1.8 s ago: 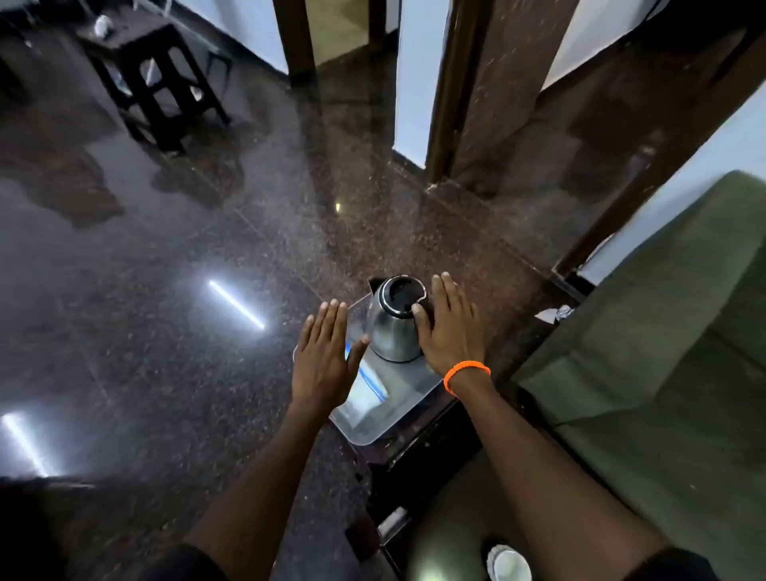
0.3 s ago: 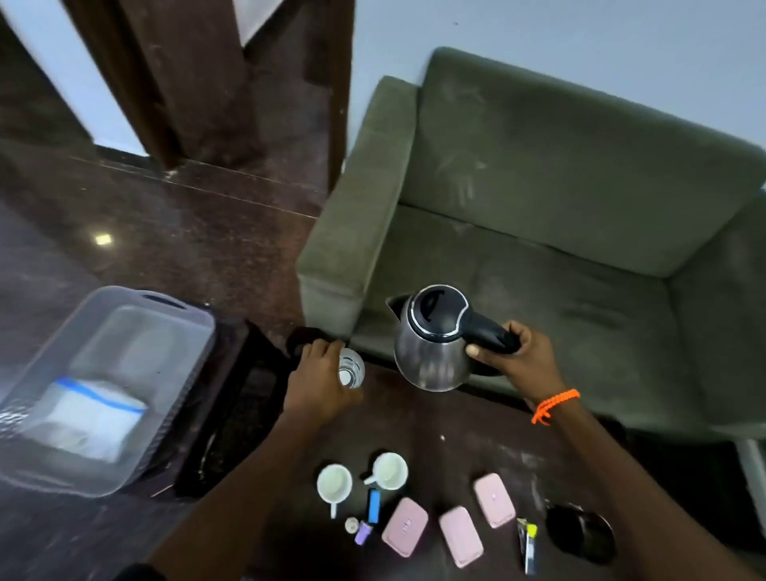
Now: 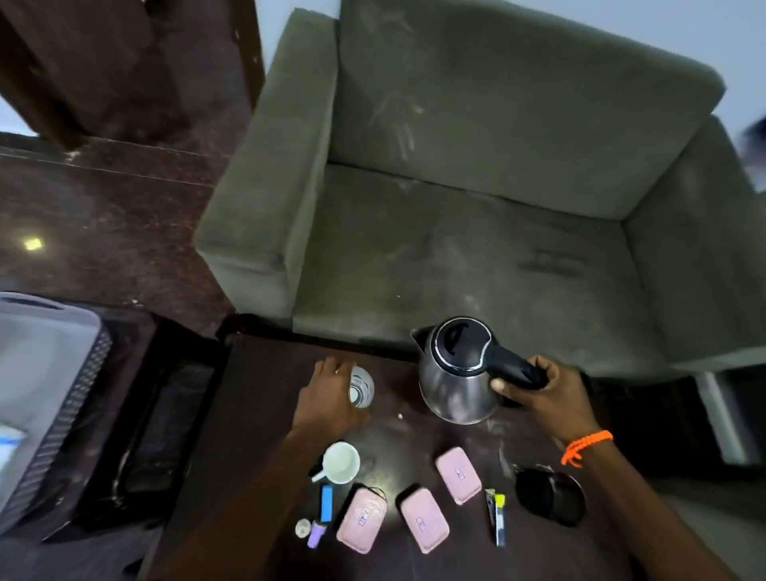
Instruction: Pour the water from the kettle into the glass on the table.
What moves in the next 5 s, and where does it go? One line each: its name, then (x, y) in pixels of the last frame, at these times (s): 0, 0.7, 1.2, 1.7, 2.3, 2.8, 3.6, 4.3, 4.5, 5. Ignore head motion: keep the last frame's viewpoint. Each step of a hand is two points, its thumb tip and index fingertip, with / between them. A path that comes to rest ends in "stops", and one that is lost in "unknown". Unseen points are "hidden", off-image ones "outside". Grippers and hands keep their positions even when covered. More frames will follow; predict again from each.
steel electric kettle: (462, 371) (444, 387) (415, 398) (425, 396) (434, 403) (431, 409) (439, 412) (248, 363) (59, 332) outside
clear plastic bag with blue zip: (8, 446) (8, 446) (8, 446) (8, 446) (8, 446) (8, 446) (8, 446) (8, 446) (8, 446) outside
left hand: (370, 416)/(355, 366) (375, 431)/(348, 370) (332, 453)/(305, 395) (316, 459)/(287, 405) (314, 460)/(286, 405) (318, 469)/(291, 413) (327, 471)/(301, 415) (211, 429)/(192, 405) (81, 407)/(67, 394) outside
right hand: (491, 386)/(521, 386) (463, 398)/(483, 386) (425, 394)/(440, 383) (437, 390)/(450, 378) (444, 399)/(457, 387) (444, 402)/(455, 392) (447, 404)/(461, 394) (313, 359)/(320, 333) (153, 321)/(164, 294) outside

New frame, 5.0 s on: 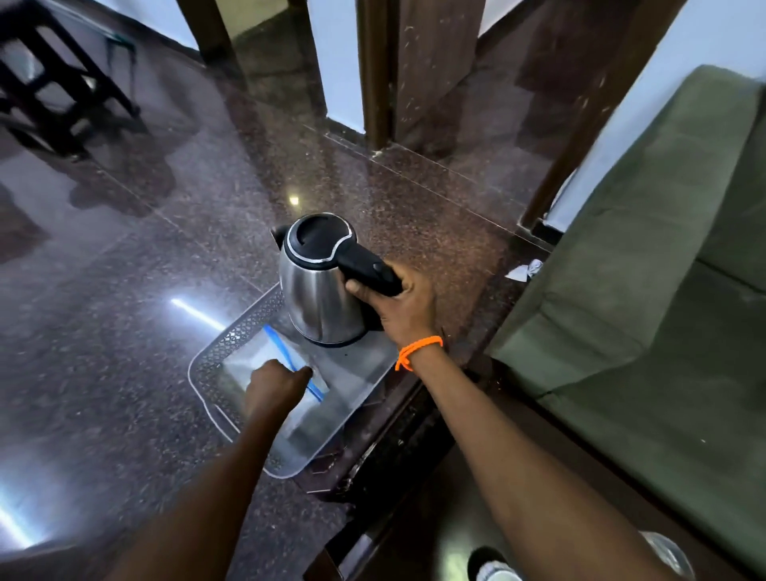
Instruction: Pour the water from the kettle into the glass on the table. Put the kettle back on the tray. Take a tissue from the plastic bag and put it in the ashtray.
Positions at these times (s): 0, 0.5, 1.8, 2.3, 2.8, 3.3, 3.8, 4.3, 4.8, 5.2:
clear plastic bag with blue zip: (278, 371) (274, 352) outside outside outside outside outside outside outside outside
left hand: (308, 366)/(288, 384) (302, 368)/(293, 389) outside outside outside outside outside outside outside (536, 561)/(529, 538)
right hand: (349, 287)/(366, 275) (356, 340)/(392, 317) unknown

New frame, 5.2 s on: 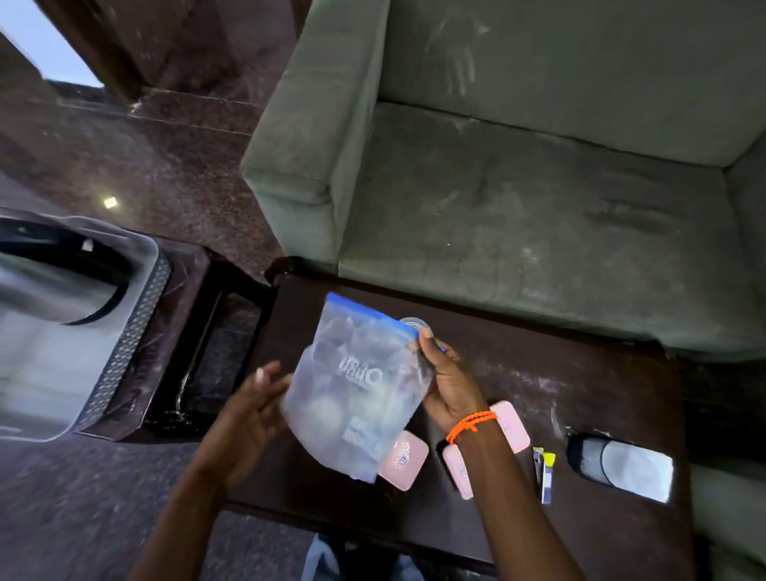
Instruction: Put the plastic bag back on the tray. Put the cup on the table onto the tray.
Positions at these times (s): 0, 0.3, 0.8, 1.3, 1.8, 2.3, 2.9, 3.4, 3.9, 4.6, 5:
clear plastic bag with blue zip: (358, 386) (300, 382) (160, 401) (75, 416) (73, 391) (79, 389) (46, 361) outside (64, 360) (56, 368) (56, 368)
white cup: (320, 420) (320, 420) (320, 420) (320, 420) (320, 420) (320, 420) (320, 420) (320, 420) (320, 420) (325, 418) (270, 390)
white cup: (385, 401) (385, 401) (385, 401) (385, 401) (385, 401) (385, 401) (385, 401) (385, 401) (385, 401) (375, 401) (355, 377)
left hand: (271, 373)/(289, 364) (247, 349)/(254, 343) (85, 404)/(72, 397) outside outside outside outside outside (21, 392)/(23, 377) (336, 440)/(322, 404) (274, 418)/(263, 371)
right hand: (416, 332)/(402, 337) (344, 298)/(330, 312) (174, 367)/(163, 332) (96, 388)/(90, 352) (74, 400)/(75, 346) (80, 414)/(59, 347) (86, 356)/(51, 327) outside (46, 394)/(44, 394) (355, 410)/(382, 389) (332, 398)/(359, 364)

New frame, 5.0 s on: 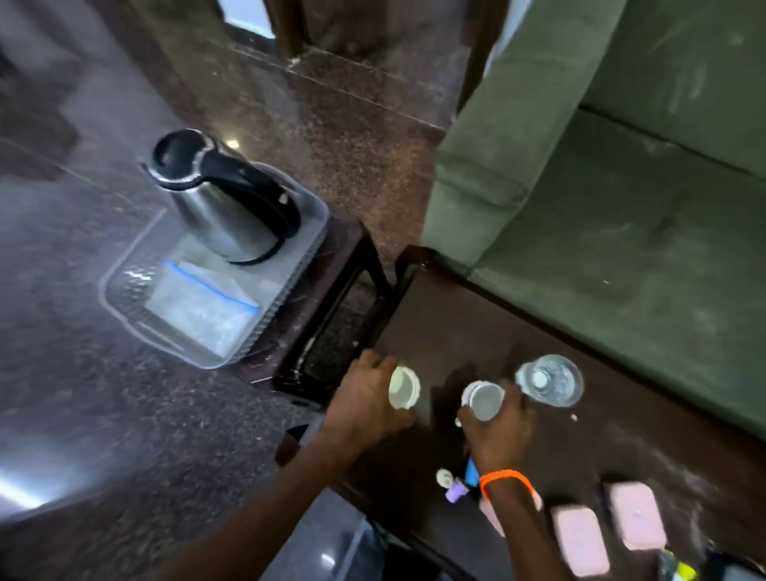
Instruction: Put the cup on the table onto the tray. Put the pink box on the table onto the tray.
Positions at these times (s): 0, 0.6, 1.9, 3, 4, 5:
white cup: (401, 387) (135, 225) hidden (178, 249) stops
white cup: (483, 400) (235, 259) (256, 273) stops
pink box: (493, 513) hidden (517, 514) (196, 314) hidden (194, 316)
pink box: (580, 540) hidden (582, 549) (211, 331) (233, 328) (233, 328)
pink box: (637, 515) (637, 515) (637, 515) hidden (635, 505) (344, 344)
left hand: (408, 421)/(399, 366) (178, 262)/(172, 225) (506, 523)/(535, 487) (180, 340)/(207, 286) (547, 488)/(546, 462) (330, 330)/(330, 337)
right hand: (459, 416)/(495, 390) (218, 275)/(245, 245) (595, 574)/(564, 500) (212, 342)/(220, 316) (627, 535)/(599, 460) (323, 377)/(354, 318)

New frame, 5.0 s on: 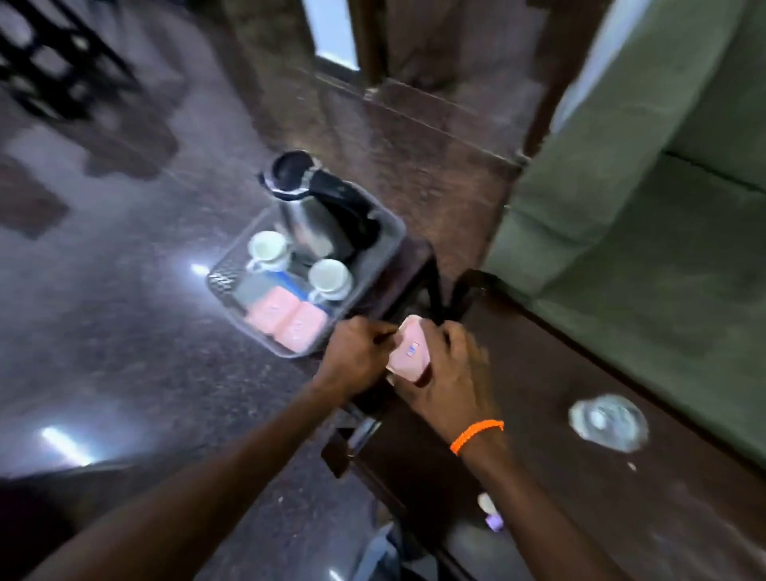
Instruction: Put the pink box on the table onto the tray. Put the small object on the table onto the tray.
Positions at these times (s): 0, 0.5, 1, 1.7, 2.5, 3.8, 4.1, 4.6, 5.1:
pink box: (409, 350) (242, 285) (248, 287) stops
small blue stapler: (517, 486) (517, 486) (517, 486) (533, 500) (536, 490) (262, 311) stops
small tubes with yellow ends: outside outside outside outside (660, 554) (296, 327) stops
small cream bottle: (486, 503) hidden hidden hidden hidden hidden (488, 500) (451, 423) (228, 291)
small purple bottle: (494, 521) (494, 521) (494, 521) (494, 521) (494, 521) (494, 521) (495, 513) (491, 447) (248, 280)
left hand: (398, 336)/(396, 342) (219, 291)/(226, 279) (311, 315)/(315, 309) (549, 514)/(546, 493) (542, 512)/(548, 480) (390, 398)/(400, 386) (492, 517)/(497, 496) (449, 433)/(451, 417) (243, 297)/(238, 290)
right hand: (389, 377)/(421, 327) (223, 299)/(247, 282) (331, 331)/(341, 313) outside (657, 572)/(666, 540) (437, 435)/(446, 408) (489, 542)/(496, 499) (480, 460)/(482, 445) (255, 288)/(261, 277)

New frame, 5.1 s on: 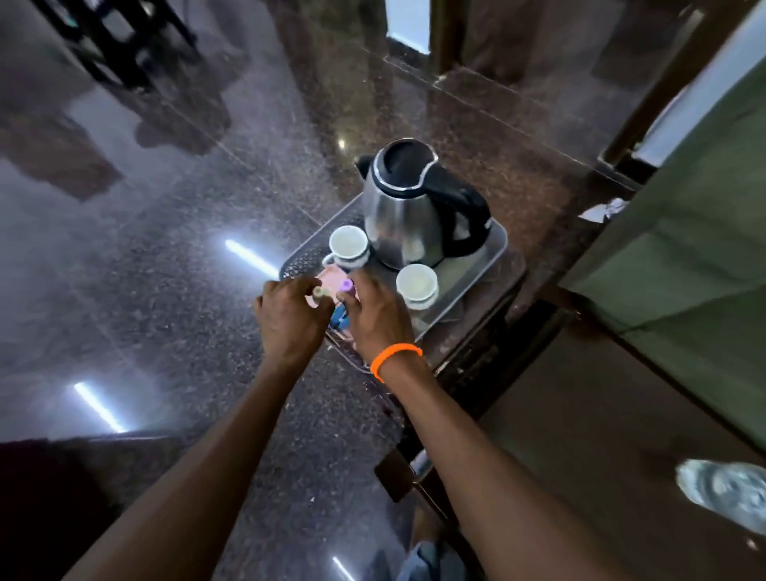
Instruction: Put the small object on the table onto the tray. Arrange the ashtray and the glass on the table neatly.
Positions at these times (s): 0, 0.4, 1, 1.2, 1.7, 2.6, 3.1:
clear drinking glass: (725, 491) (725, 491) (725, 491) (725, 491) (725, 491) (727, 477) (719, 474)
small cream bottle: (317, 294) (307, 286) (359, 306) hidden hidden hidden hidden
small purple bottle: (346, 286) (327, 277) (375, 296) hidden hidden hidden hidden
left hand: (327, 300)/(320, 290) (326, 291)/(312, 276) (613, 462)/(620, 438) outside outside outside outside
right hand: (345, 293)/(350, 280) (332, 285)/(337, 269) (611, 496)/(621, 484) outside outside outside outside

